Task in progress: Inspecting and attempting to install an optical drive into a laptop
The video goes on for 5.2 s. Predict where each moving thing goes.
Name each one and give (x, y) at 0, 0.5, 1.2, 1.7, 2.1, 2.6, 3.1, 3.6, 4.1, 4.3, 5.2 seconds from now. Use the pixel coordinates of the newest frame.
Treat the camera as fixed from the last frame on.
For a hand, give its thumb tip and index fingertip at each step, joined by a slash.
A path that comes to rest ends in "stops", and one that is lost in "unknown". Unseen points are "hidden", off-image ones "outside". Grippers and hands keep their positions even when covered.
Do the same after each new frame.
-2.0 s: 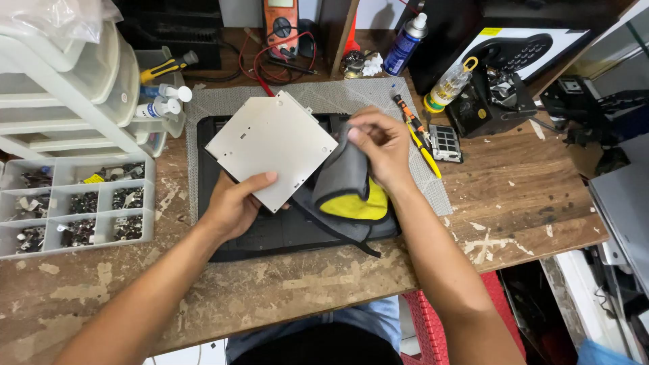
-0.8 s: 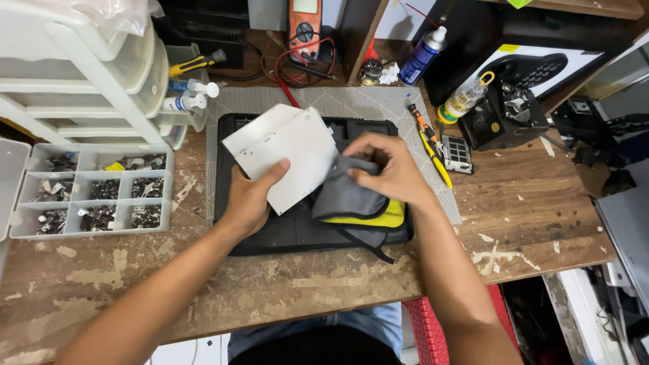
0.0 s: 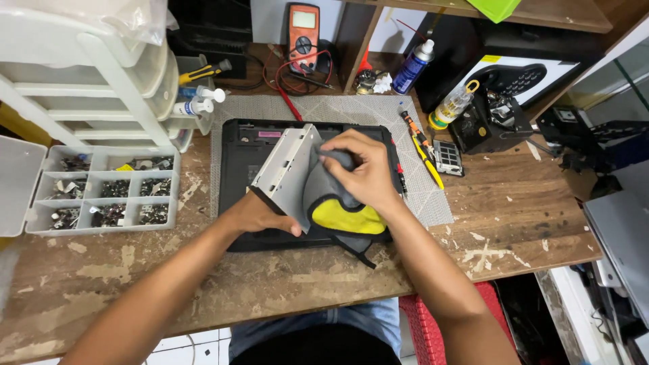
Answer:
silver optical drive: (287, 175) (275, 167) (285, 169) (292, 171) (297, 168) (294, 168) (297, 176) (298, 174) (276, 164) (286, 173) (281, 159)
gray and yellow microfiber cloth: (343, 205) (334, 197) (325, 213) (330, 197) (335, 206) (332, 207) (333, 202) (335, 199) (335, 205) (330, 203) (320, 220)
left hand: (304, 229)/(306, 179) (292, 228)/(276, 121) (297, 229)/(296, 127) (303, 231)/(304, 130) (300, 237)/(304, 128) (297, 241)/(302, 127) (302, 242)/(307, 133) (304, 237)/(305, 129) (293, 226)/(296, 128) (291, 238)/(302, 134) (274, 228)/(298, 127)
right hand: (322, 157)/(320, 149) (321, 141)/(319, 133) (297, 184)/(285, 183) (323, 132)/(313, 128) (314, 158)/(308, 154) (309, 189)/(294, 191) (327, 134)/(316, 129) (332, 136)/(320, 131) (297, 172)/(296, 166) (319, 144)/(317, 138) (283, 189)/(279, 193)

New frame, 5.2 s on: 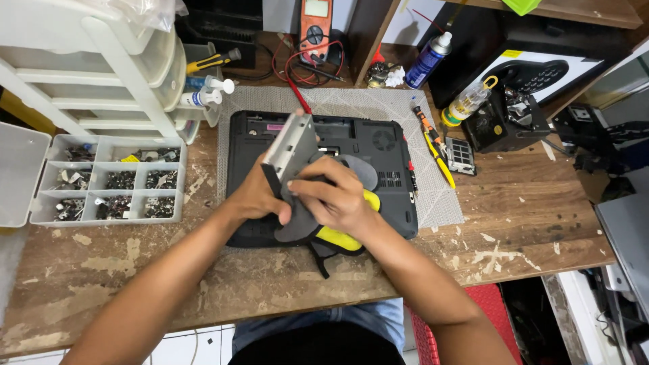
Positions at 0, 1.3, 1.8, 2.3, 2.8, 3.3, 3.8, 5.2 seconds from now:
silver optical drive: (291, 154) (292, 153) (267, 157) (261, 147) (272, 159) (285, 150) (293, 154) (307, 164)
gray and yellow microfiber cloth: (331, 218) (317, 230) (325, 212) (304, 238) (325, 211) (320, 215) (318, 226) (336, 228)
left hand: (282, 225)/(309, 120) (286, 185)/(312, 155) (250, 171)/(294, 153) (246, 166)/(294, 146) (257, 167)/(295, 156) (273, 172)/(305, 144) (281, 209)/(310, 142) (299, 235)/(321, 134)
right hand: (293, 185)/(289, 189) (290, 175)/(285, 175) (316, 138)/(315, 136) (267, 204)/(260, 204) (320, 139)/(315, 131) (313, 143)/(301, 137) (298, 172)/(287, 173) (312, 189)/(300, 194)

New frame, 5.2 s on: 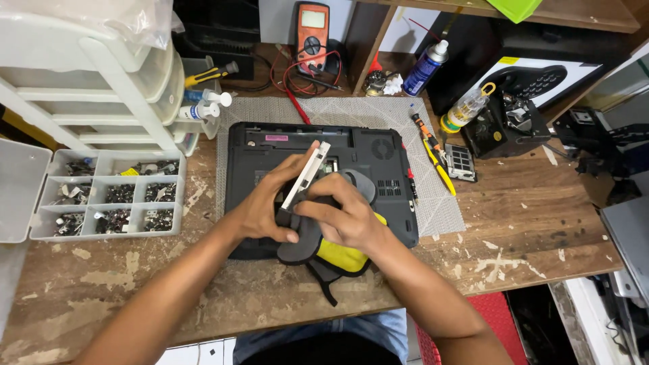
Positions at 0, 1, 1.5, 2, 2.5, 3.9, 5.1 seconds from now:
silver optical drive: (305, 178) (309, 199) (292, 172) (267, 162) (296, 164) (302, 172) (298, 168)
gray and yellow microfiber cloth: (335, 243) (344, 230) (340, 226) (337, 230) (354, 230) (352, 233) (354, 237)
left hand: (297, 251)/(318, 148) (306, 257)/(327, 158) (288, 221)/(301, 135) (232, 183)/(274, 150) (239, 145)/(277, 158) (308, 170)/(283, 144) (304, 163)/(278, 142)
right hand: (310, 205)/(298, 210) (345, 158)/(333, 156) (346, 156)/(337, 150) (329, 181)/(329, 169) (359, 165)/(362, 162) (345, 179)/(349, 174) (345, 186)/(345, 177)

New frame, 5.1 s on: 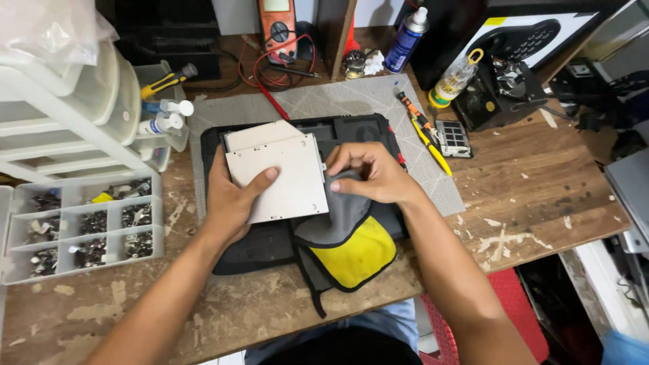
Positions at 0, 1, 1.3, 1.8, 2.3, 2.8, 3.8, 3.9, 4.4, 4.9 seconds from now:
silver optical drive: (277, 172) (286, 181) (282, 179) (281, 176) (289, 183) (288, 185) (270, 164) (268, 163) (266, 160) (262, 152)
left hand: (282, 167)/(252, 147) (290, 182)/(260, 148) (289, 178)/(257, 148) (290, 175)/(257, 146) (297, 183)/(267, 146) (295, 186)/(267, 149) (268, 154)/(242, 150) (266, 153)/(239, 148) (262, 149)/(236, 147) (280, 150)/(239, 133)
right hand: (330, 185)/(329, 176) (337, 150)/(343, 141) (331, 171)/(332, 164) (334, 177)/(334, 164) (336, 147)/(345, 138) (336, 155)/(331, 148) (325, 171)/(328, 164) (318, 169)/(319, 162) (319, 189)/(320, 180) (319, 167)/(320, 155)

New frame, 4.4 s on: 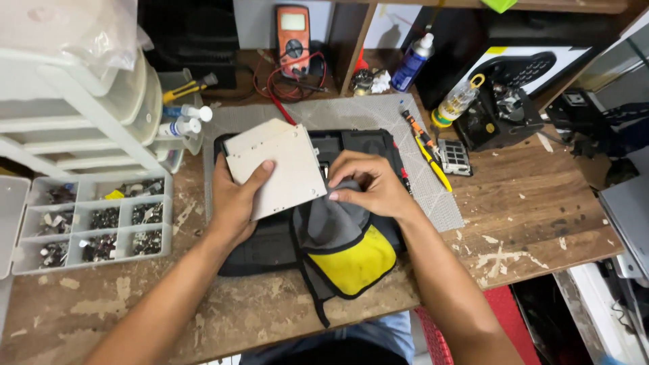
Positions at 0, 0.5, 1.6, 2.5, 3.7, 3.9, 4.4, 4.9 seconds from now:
silver optical drive: (276, 167) (273, 159) (283, 148) (288, 150) (283, 186) (276, 190) (257, 167) (270, 178)
gray and yellow microfiber cloth: (345, 245) (341, 243) (341, 231) (330, 246) (329, 258) (327, 256) (328, 250) (339, 232)
left hand: (273, 156)/(248, 153) (291, 158)/(251, 140) (279, 171)/(251, 145) (286, 168)/(264, 150) (276, 234)/(265, 134) (259, 246)/(267, 132) (220, 179)/(261, 136) (214, 183)/(263, 153)
right hand: (325, 197)/(327, 189) (326, 176)/(328, 165) (345, 155)/(353, 149) (294, 198)/(299, 198) (284, 228)/(294, 222) (278, 232)/(289, 221) (293, 202)/(290, 198) (334, 157)/(333, 151)

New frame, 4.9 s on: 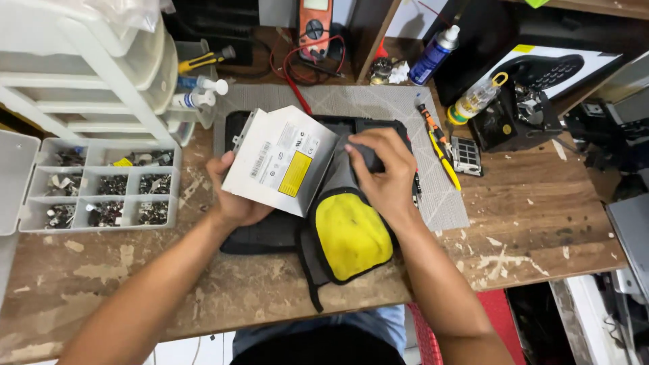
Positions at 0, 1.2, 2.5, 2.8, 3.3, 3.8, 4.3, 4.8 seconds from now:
silver optical drive: (281, 160) (289, 176) (289, 173) (288, 171) (289, 174) (285, 174) (280, 162) (284, 175)
gray and yellow microfiber cloth: (347, 221) (325, 234) (323, 225) (323, 224) (318, 231) (320, 226) (329, 218) (329, 220)
left hand: (225, 160)/(276, 134) (284, 194)/(310, 166) (285, 184)/(315, 169) (282, 179)/(307, 180) (280, 186)/(311, 179) (275, 184)/(299, 171) (243, 182)/(279, 161) (272, 180)/(298, 175)
right hand: (349, 145)/(349, 139) (303, 163)/(300, 159) (323, 137)/(320, 134) (318, 136)/(316, 131) (316, 142)/(312, 138) (317, 138)/(313, 132) (334, 129)/(333, 123) (329, 129)/(327, 122)

